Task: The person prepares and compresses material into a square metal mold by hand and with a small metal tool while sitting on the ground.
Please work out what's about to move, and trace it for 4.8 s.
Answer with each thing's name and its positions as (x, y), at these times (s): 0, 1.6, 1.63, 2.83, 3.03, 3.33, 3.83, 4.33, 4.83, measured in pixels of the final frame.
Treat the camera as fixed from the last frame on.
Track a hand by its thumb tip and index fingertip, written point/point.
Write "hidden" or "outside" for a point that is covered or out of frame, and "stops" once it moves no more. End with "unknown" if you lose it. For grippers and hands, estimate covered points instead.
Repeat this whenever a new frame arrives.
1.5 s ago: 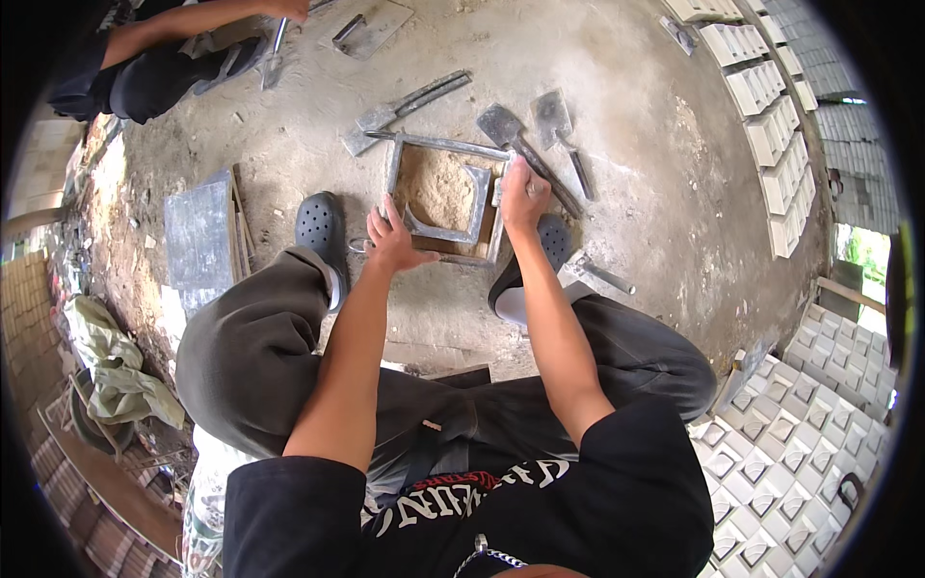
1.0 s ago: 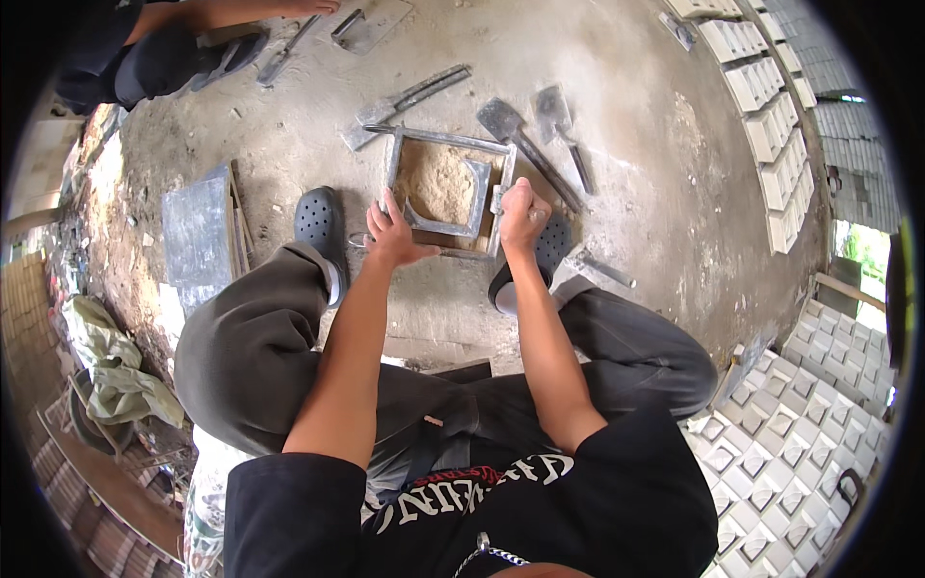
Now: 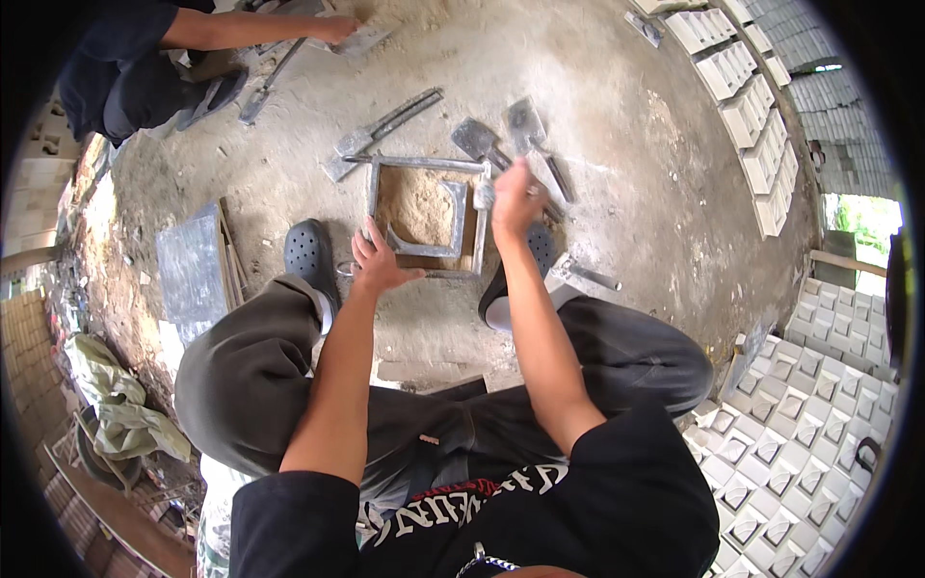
small metal tamping tool: (497, 194) (487, 171) (487, 173) (479, 262) (484, 262) (482, 269) (488, 279) stops
left hand: (422, 274)/(365, 220) (426, 271)/(370, 216) (425, 273)/(370, 217) (425, 273)/(371, 215) (420, 280)/(370, 216) (421, 278)/(370, 217) (423, 267)/(367, 219) (429, 274)/(360, 244) (426, 276)/(364, 241)
right hand: (522, 160)/(501, 186) (492, 131)/(484, 166) (499, 132)/(489, 166) (497, 230)/(486, 257) (514, 232)/(509, 259) (474, 252)/(478, 278) (477, 262)/(484, 285) (476, 253)/(482, 274) (482, 258)/(489, 280)

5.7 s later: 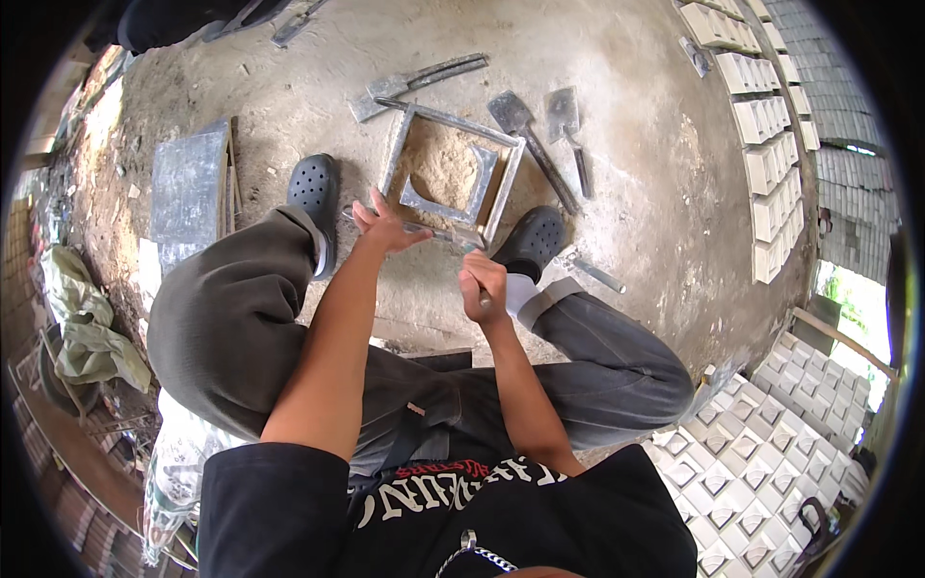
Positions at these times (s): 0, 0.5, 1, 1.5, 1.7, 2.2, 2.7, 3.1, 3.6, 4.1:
small metal tamping tool: (478, 275) (470, 268) (484, 268) (505, 255) (487, 247) (467, 237) (471, 231) (497, 227) (495, 230) (447, 219)
right hand: (461, 270)/(469, 281) (455, 273)/(463, 282) (471, 263)/(479, 274) (500, 240)/(495, 264) (479, 228)/(477, 252) (447, 217)/(452, 240) (459, 207)/(459, 235) (491, 203)/(492, 233) (483, 208)/(486, 238) (433, 197)/(438, 227)

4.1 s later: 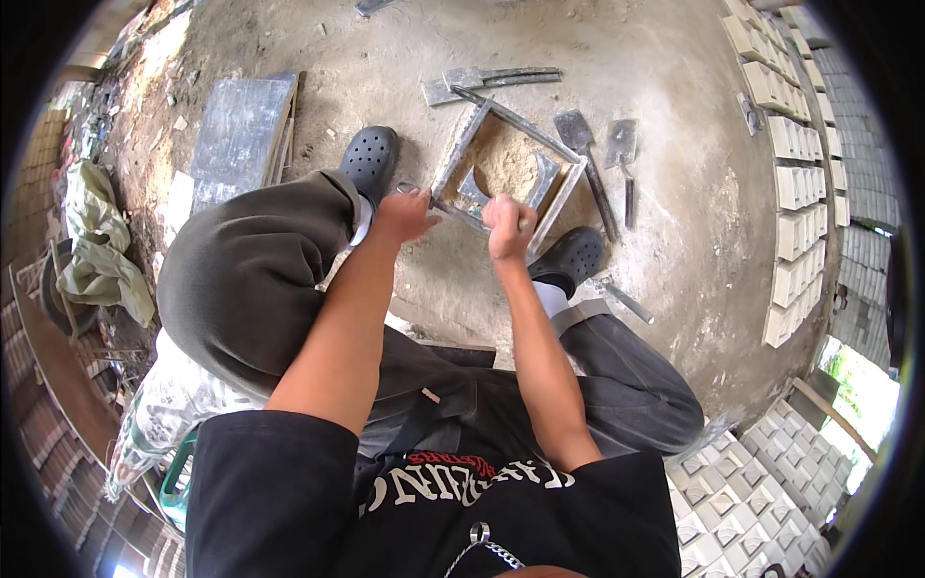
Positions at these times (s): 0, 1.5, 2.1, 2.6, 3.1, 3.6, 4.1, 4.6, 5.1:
small metal tamping tool: (512, 221) (488, 200) (478, 200) (513, 237) (516, 238) (529, 228) (491, 203) (491, 190) (483, 191)
right hand: (503, 196)/(501, 226) (470, 182)/(469, 208) (477, 182)/(479, 208) (495, 210)/(494, 234) (497, 205)/(496, 230) (512, 198)/(509, 226) (478, 180)/(481, 209) (479, 176)/(484, 203) (473, 170)/(478, 198)

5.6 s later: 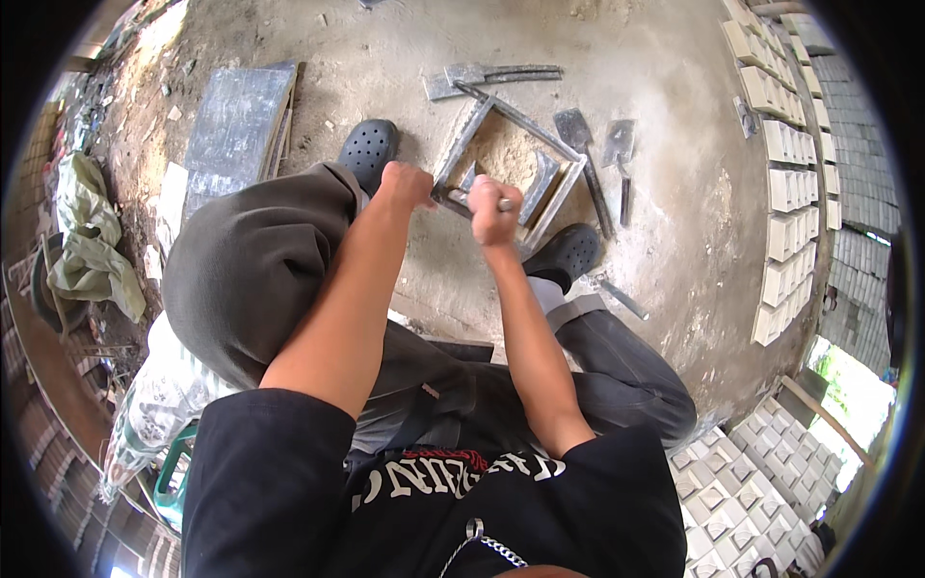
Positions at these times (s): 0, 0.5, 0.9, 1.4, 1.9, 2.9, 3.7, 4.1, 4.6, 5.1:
small metal tamping tool: (484, 201) (527, 224) (533, 221) (521, 226) (511, 209) (501, 199) (551, 228) (534, 230) (550, 260) (560, 252)
left hand: (432, 214)/(420, 198) (444, 219)/(418, 196) (460, 208)/(430, 171) (447, 235)/(426, 173) (440, 238)/(431, 177) (450, 237)/(435, 174) (441, 239)/(426, 176) stops
right hand: (482, 186)/(481, 211) (518, 204)/(512, 229) (526, 197)/(518, 223) (502, 192)/(499, 218) (494, 179)/(492, 208) (504, 181)/(502, 207) (537, 204)/(530, 230) (526, 208)/(526, 234) (538, 234)/(534, 254) (553, 221)/(548, 248)

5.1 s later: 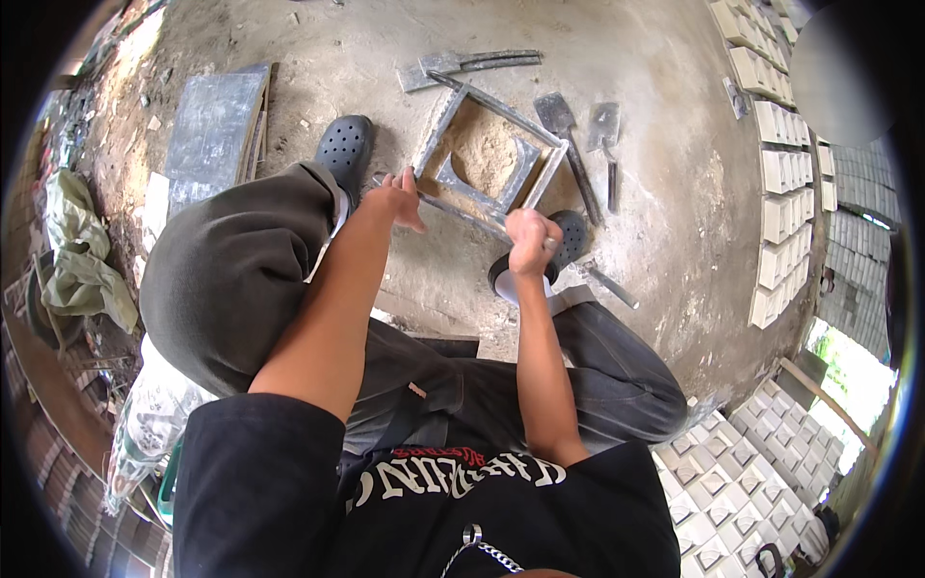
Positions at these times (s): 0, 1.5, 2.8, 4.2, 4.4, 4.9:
small metal tamping tool: (538, 238) (508, 214) (515, 210) (505, 202) stops
left hand: (424, 230)/(402, 168) (452, 235)/(420, 183) (435, 230)/(427, 165) (438, 227)/(405, 153) stops
right hand: (528, 206)/(524, 235) (495, 190)/(489, 211) (507, 186)/(498, 208) (498, 178)/(493, 200) (495, 178)/(490, 197) (495, 176)/(487, 192)

